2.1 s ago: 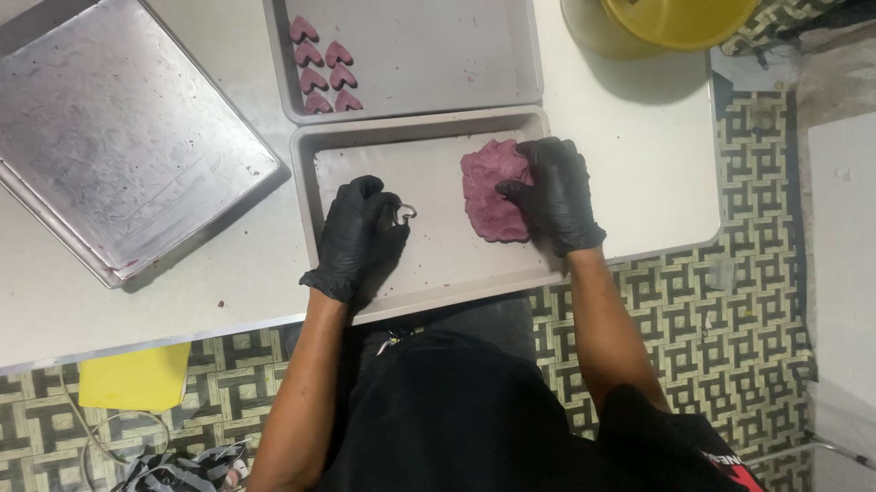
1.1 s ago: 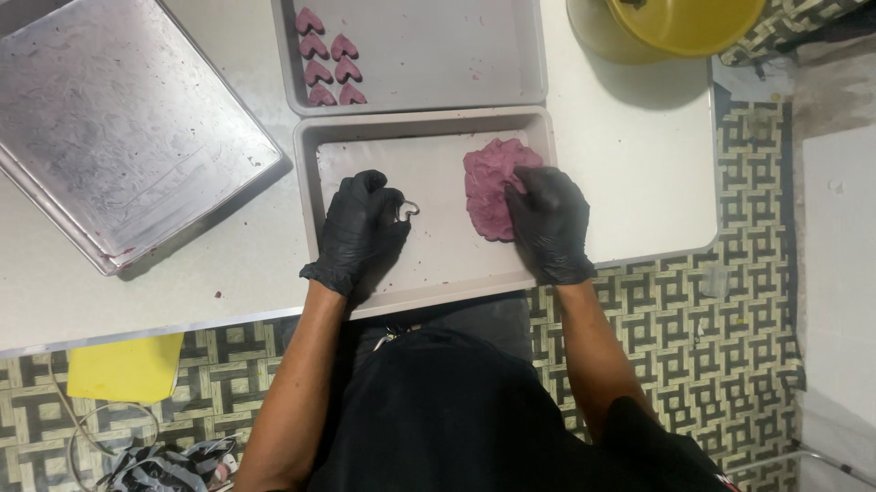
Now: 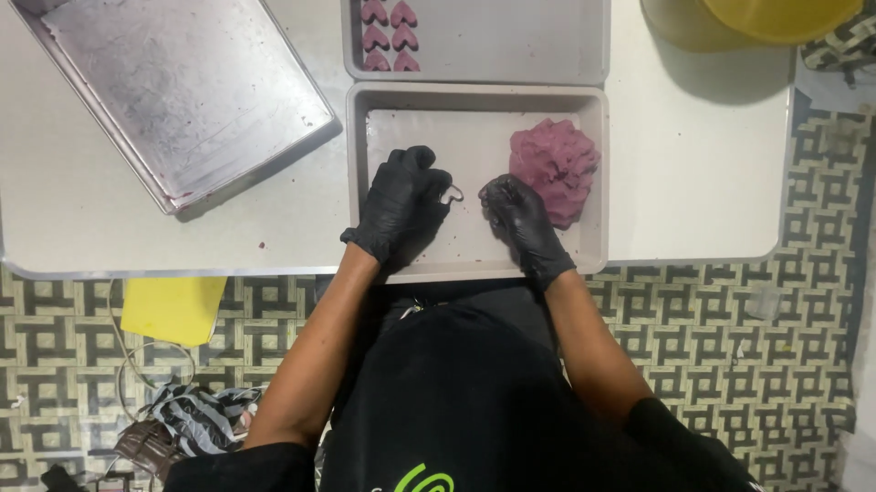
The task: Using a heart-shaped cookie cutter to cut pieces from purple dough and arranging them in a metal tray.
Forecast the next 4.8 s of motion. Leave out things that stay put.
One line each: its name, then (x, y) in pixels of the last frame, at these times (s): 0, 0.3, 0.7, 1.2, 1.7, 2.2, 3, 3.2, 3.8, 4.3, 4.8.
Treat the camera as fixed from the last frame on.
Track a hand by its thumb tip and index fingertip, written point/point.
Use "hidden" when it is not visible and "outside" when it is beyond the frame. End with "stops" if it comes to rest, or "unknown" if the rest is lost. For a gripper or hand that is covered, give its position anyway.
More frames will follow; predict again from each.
heart-shaped metal cookie cutter: (452, 194) (452, 199) (451, 200) (445, 199) stops
small purple dough piece: hidden hidden (482, 189) (464, 192) (453, 198) (450, 203) hidden hidden (438, 199) (444, 199) (449, 199)
left hand: (443, 206)/(450, 186) (442, 213)/(449, 185) (439, 210)/(446, 190) (440, 204)/(447, 190) (441, 204)/(449, 191) (437, 198)/(423, 190) (461, 258)/(446, 211) (462, 257)/(445, 212) (455, 260)/(443, 218) (455, 260)/(443, 219) (456, 251)/(441, 217)
right hand: (487, 189)/(487, 193) (479, 190)/(473, 185) (464, 195)/(468, 176) (454, 203)/(447, 185) (454, 202)/(447, 196) (459, 189)/(450, 184) (448, 205)/(446, 198) (441, 202)/(440, 196) (442, 209)/(433, 198) (436, 208)/(436, 198) (459, 201)/(456, 190)

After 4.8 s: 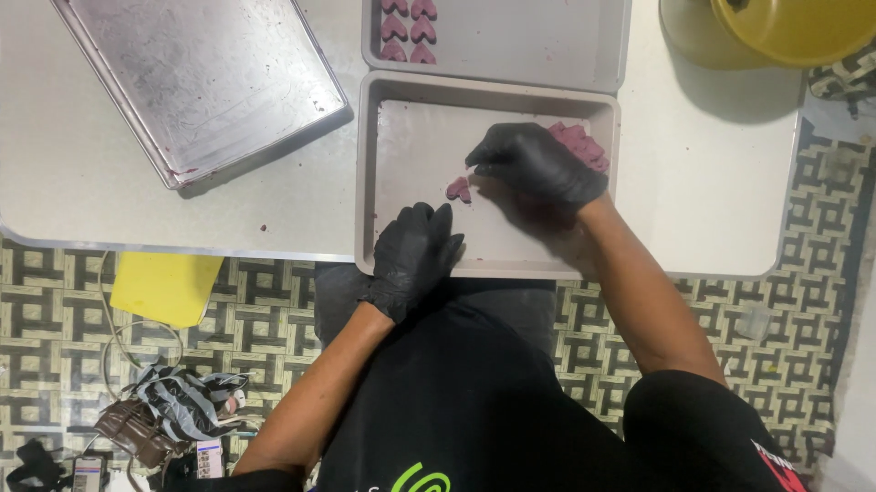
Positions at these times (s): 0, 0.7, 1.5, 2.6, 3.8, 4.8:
left hand: (461, 244)/(448, 208) (462, 240)/(449, 194) (474, 243)/(454, 187) (461, 250)/(442, 197) (467, 236)/(460, 182) (456, 231)/(450, 188)
right hand: (470, 192)/(468, 180) (474, 186)/(497, 185) (489, 190)/(490, 150) (467, 202)/(447, 175) (467, 210)/(469, 160) (443, 193)/(446, 172)

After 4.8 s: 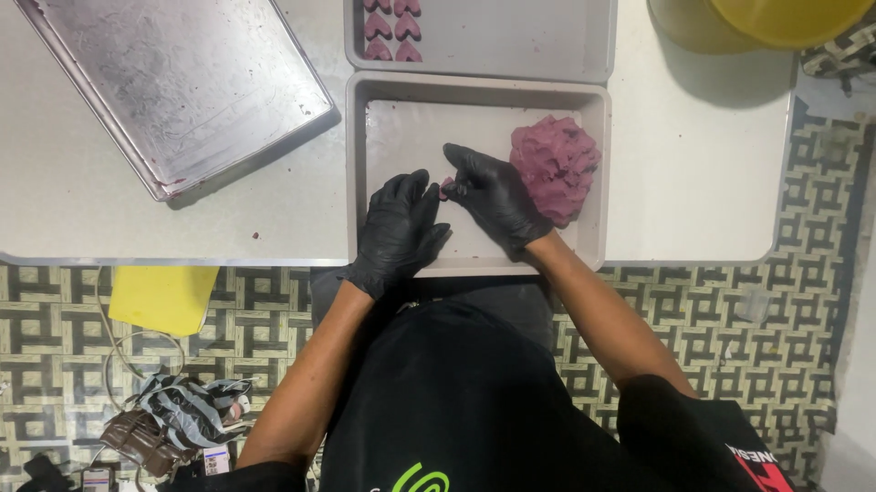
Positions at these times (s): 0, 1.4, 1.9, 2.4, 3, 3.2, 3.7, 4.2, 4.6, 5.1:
heart-shaped metal cookie cutter: (450, 189) (448, 189) (448, 189) (447, 189) (450, 190) (451, 190) (450, 187) (447, 165) (426, 137) (429, 138)
left hand: (448, 230)/(440, 186) (442, 207)/(446, 170) (444, 204)/(448, 181) (440, 207)/(446, 185) (451, 202)/(449, 182) (458, 201)/(453, 181) (445, 192)/(447, 183) (451, 181)/(442, 151) (436, 153)/(419, 124) (438, 154)/(421, 122)
right hand: (433, 193)/(435, 171) (457, 195)/(451, 168) (452, 209)/(453, 178) (452, 196)/(456, 159) (459, 195)/(465, 146) (459, 195)/(468, 144) (462, 196)/(468, 147) (467, 188)/(485, 134) (452, 213)/(433, 174) (453, 200)/(452, 190)

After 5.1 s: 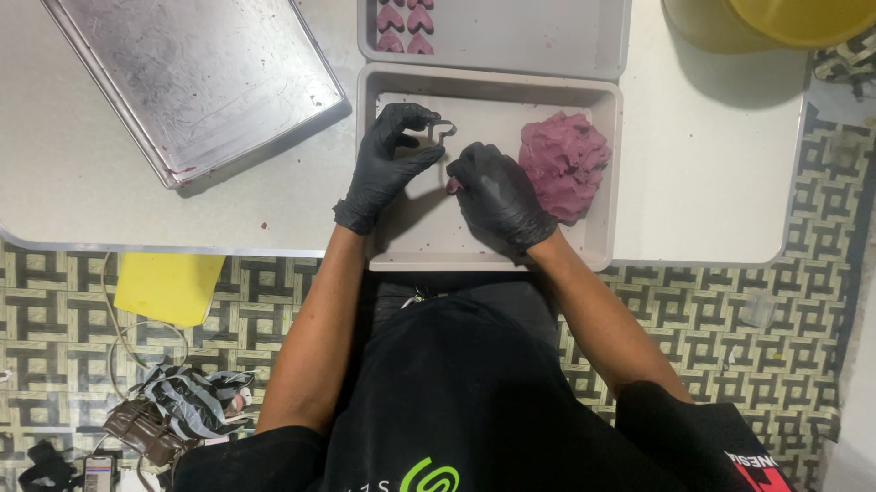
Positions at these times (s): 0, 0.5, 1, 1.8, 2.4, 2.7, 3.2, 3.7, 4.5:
heart-shaped metal cookie cutter: (442, 131) (444, 132) (442, 131) (434, 120) (433, 130) (437, 136) (438, 138) (455, 153) (464, 166)
small purple dough piece: (454, 186) (454, 189) (455, 197) outside outside outside outside outside outside
left hand: (450, 148)/(435, 115) (451, 152)/(436, 117) (451, 151)/(437, 117) (440, 143)/(432, 113) (432, 150)/(433, 127) (435, 155)/(436, 134) (436, 158)/(436, 133) (444, 163)/(454, 147) (446, 174)/(450, 165)
right hand: (463, 195)/(462, 185) (457, 194)/(457, 190) (451, 209)/(447, 200) (424, 3)/outside outside outside outside (532, 21)/(532, 4) (560, 169)/(565, 145)

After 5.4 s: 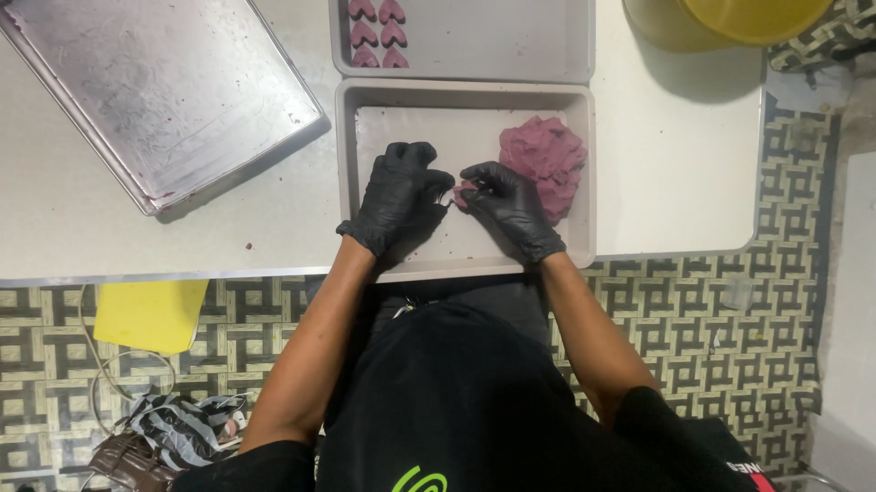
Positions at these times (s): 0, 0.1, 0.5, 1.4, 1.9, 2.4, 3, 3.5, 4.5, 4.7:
small purple dough piece: (464, 193) (461, 194) (455, 189) (451, 195) (451, 196) (448, 195) (449, 195) (450, 194) (451, 199) (443, 199)
left hand: (436, 201)/(445, 189) (438, 209)/(447, 186) (435, 212)/(445, 189) (437, 208)/(447, 188) (433, 207)/(444, 192) (430, 229)/(426, 206) (429, 247)/(420, 239) (447, 248)/(429, 195) (460, 252)/(446, 205) (459, 252)/(446, 204)
right hand: (454, 195)/(455, 168) (455, 194)/(452, 174) (450, 192)/(446, 173) (455, 196)/(459, 185) (462, 187)/(463, 177) (440, 204)/(434, 194) (446, 199)/(431, 193) (445, 194)/(440, 190) (445, 193)/(434, 196) (444, 198)/(447, 200)

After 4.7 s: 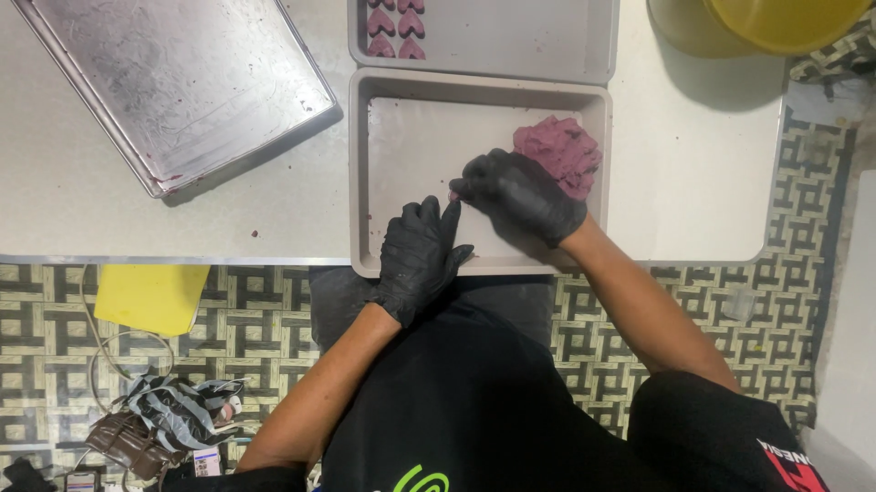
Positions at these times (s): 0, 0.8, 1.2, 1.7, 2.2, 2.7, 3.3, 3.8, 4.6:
left hand: (467, 250)/(456, 201) (475, 246)/(464, 184) (462, 244)/(458, 184) (460, 246)/(459, 187) (461, 247)/(457, 186) (457, 247)/(451, 191) (455, 244)/(448, 193) (449, 236)/(444, 189) (461, 206)/(463, 168)
right hand: (456, 195)/(458, 197) (474, 209)/(472, 192) (472, 205)/(469, 187) (463, 198)/(463, 185) (481, 216)/(461, 190) (489, 220)/(456, 186) (470, 219)/(452, 190) (469, 210)/(452, 176) (484, 217)/(470, 196)

